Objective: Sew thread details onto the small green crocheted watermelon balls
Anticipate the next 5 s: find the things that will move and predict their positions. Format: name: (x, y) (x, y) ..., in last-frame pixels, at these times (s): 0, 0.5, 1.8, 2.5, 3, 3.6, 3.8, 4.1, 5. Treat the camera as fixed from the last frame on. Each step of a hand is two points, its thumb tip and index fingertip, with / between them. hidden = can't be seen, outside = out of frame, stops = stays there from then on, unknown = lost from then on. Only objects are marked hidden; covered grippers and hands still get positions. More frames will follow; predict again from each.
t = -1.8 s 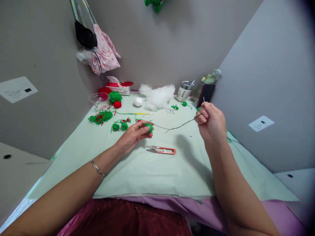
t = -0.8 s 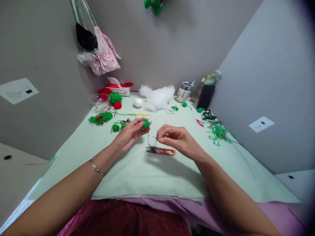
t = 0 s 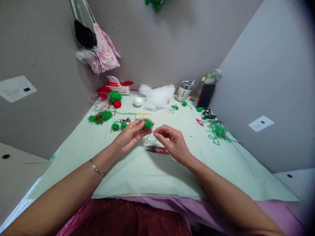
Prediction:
small green crocheted ball: (148, 124) (148, 124) (152, 132) (150, 129) stops
sewing needle with black thread: (153, 131) (153, 131) (168, 120) (172, 122) (156, 130) stops
left hand: (145, 122)/(149, 120) (146, 122)/(149, 121) (154, 132)/(154, 129) (150, 128)/(152, 126) stops
right hand: (155, 134)/(154, 137) (155, 134)/(155, 137) (169, 121)/(168, 123) (174, 123)/(174, 125) (161, 133)/(157, 134) (159, 133)/(157, 134) (158, 133)/(156, 134) (157, 132)/(155, 134) (159, 134)/(156, 135)

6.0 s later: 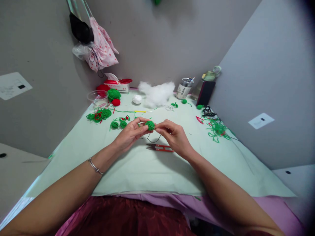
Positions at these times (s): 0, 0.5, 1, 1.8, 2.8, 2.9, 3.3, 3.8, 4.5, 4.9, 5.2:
sewing needle with black thread: (155, 128) (155, 130) (157, 128) (163, 125) (154, 131) (154, 131) (152, 131) (153, 130) stops
left hand: (149, 126)/(150, 122) (152, 130)/(151, 125) (154, 134)/(154, 127) (151, 132)/(152, 125) (154, 134)/(147, 126) (154, 134)/(146, 127) (153, 133)/(145, 128) (147, 121)/(151, 124) (147, 121)/(142, 127) (150, 124)/(152, 120) (150, 127)/(151, 121)
right hand: (157, 129)/(155, 130) (156, 132)/(156, 131) (159, 127)/(158, 130) (168, 125)/(167, 126) (157, 132)/(155, 133) (156, 132)/(154, 134) (153, 130)/(155, 135) (155, 129)/(156, 133) (158, 128)/(157, 132) (157, 129)/(155, 132) (157, 130)/(153, 130)

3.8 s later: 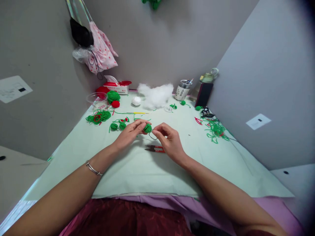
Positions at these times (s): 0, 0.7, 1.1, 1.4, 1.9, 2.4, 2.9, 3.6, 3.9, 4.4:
left hand: (146, 123)/(150, 125) (146, 123)/(141, 129) (149, 126)/(151, 122) (148, 129)/(150, 122) (150, 128)/(151, 123) (149, 127)/(149, 122) (149, 126)/(149, 122) (150, 128)/(148, 124) stops
right hand: (154, 130)/(155, 135) (156, 129)/(156, 134) (156, 130)/(153, 133) (155, 131)/(152, 132) (155, 130)/(153, 133) (154, 130)/(151, 131) (154, 130)/(150, 131) (154, 130)/(152, 134) (153, 130)/(153, 133) (160, 125)/(155, 121)

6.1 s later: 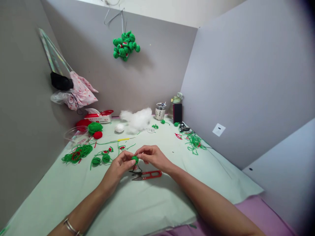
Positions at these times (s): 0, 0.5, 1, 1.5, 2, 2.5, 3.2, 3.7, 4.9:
small green crocheted ball: (135, 159) (135, 161) (135, 165) (131, 162) (133, 162) (137, 154) (132, 157) (126, 154) (119, 147)
sewing needle with black thread: (137, 156) (140, 155) (159, 135) (147, 142) (136, 156) (137, 149) (137, 155) (137, 152) (157, 145)
left hand: (135, 160)/(135, 158) (136, 160)/(136, 159) (134, 164)/(137, 163) (130, 153)/(137, 160) (132, 155)/(134, 160) (119, 148)/(121, 157) (134, 159)/(134, 154) (128, 154)/(127, 151) (123, 151)/(121, 143)
right hand: (137, 156)/(135, 157) (142, 148)/(142, 149) (156, 134)/(159, 137) (149, 144)/(145, 145) (136, 165)/(132, 161) (138, 158)/(135, 154) (139, 155)/(136, 156) (143, 153)/(140, 154) (160, 147)/(161, 150)

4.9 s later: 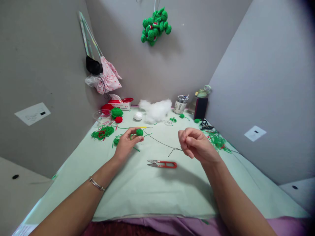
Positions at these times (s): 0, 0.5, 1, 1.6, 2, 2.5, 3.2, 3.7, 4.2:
small green crocheted ball: (139, 132) (144, 139) (143, 134) (145, 136) (142, 135) (146, 138) (146, 138) (148, 139) (150, 141)
sewing needle with black thread: (181, 135) (183, 141) (174, 158) (164, 143) (160, 160) (179, 158) (152, 145) stops
left hand: (143, 136)/(141, 129) (145, 142)/(145, 134) (142, 135)/(142, 132) (147, 139)/(143, 134) (143, 137)/(139, 133) (143, 143)/(145, 134) (148, 141)/(145, 136) (150, 142)/(147, 137) (150, 143)/(147, 141)
right hand: (185, 138)/(184, 142) (196, 150)/(193, 154) (188, 175)/(182, 175) (166, 151)/(164, 153) (168, 184)/(166, 179) (198, 169)/(194, 173) (155, 147)/(152, 150) stops

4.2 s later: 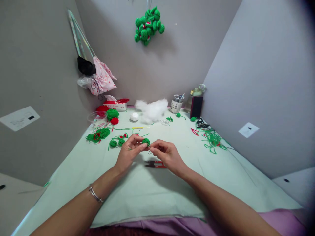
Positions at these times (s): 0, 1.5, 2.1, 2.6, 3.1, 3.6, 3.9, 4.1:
small green crocheted ball: (146, 142) (152, 153) (152, 150) (147, 142) stops
sewing needle with black thread: (149, 146) (165, 135) (187, 120) (159, 138) (152, 146) stops
left hand: (146, 144)/(143, 142) (154, 157)/(154, 152) (151, 152)/(154, 147) (146, 144)/(147, 139) (146, 145)/(146, 138) (147, 145)/(147, 141) stops
right hand: (150, 149)/(150, 151) (165, 133)/(167, 139) (188, 121)/(189, 121) (161, 140)/(160, 141) (155, 148)/(153, 150) (153, 147)/(152, 150) (152, 146)/(154, 149) (151, 147)/(156, 150)

